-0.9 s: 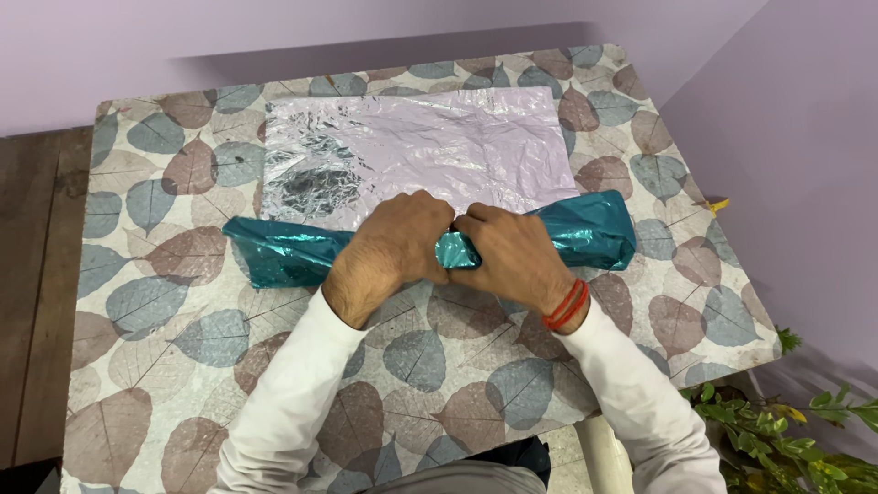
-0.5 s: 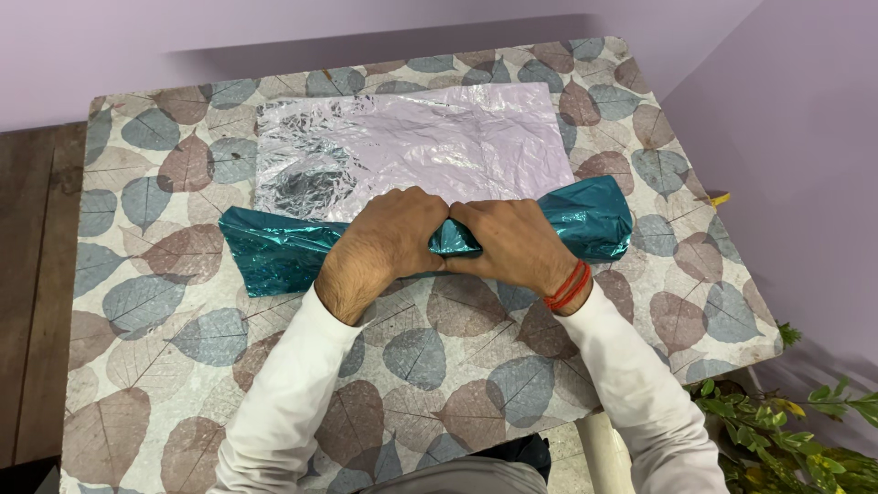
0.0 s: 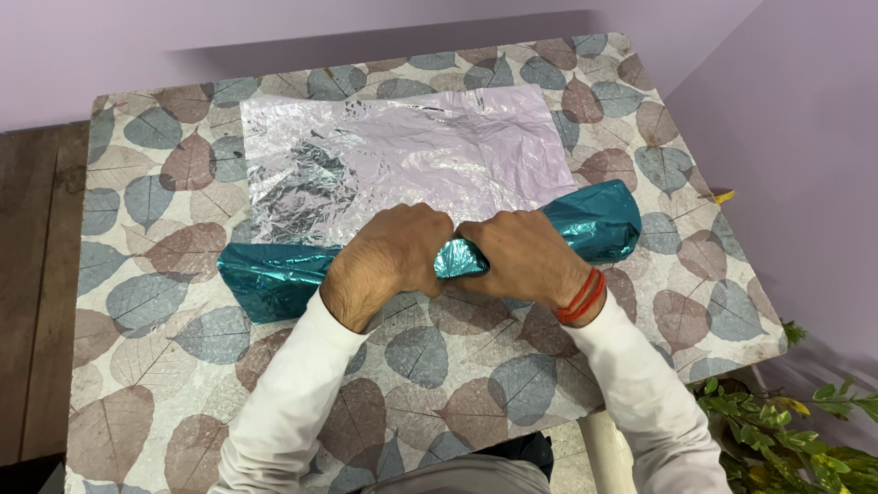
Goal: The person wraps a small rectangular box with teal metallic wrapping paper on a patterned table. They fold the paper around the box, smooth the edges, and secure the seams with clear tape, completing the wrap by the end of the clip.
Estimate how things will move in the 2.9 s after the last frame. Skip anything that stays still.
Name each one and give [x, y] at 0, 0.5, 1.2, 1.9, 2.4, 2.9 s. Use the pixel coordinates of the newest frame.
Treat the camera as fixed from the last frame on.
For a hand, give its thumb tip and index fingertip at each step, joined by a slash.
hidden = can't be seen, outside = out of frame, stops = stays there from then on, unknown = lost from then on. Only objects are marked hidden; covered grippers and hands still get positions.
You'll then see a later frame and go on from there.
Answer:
left hand: [430, 297]/[427, 254] [443, 288]/[437, 244] [445, 285]/[441, 245] [440, 278]/[442, 246] stops
right hand: [456, 287]/[469, 251] [464, 288]/[466, 244] [453, 281]/[455, 213] [454, 286]/[467, 233] stops

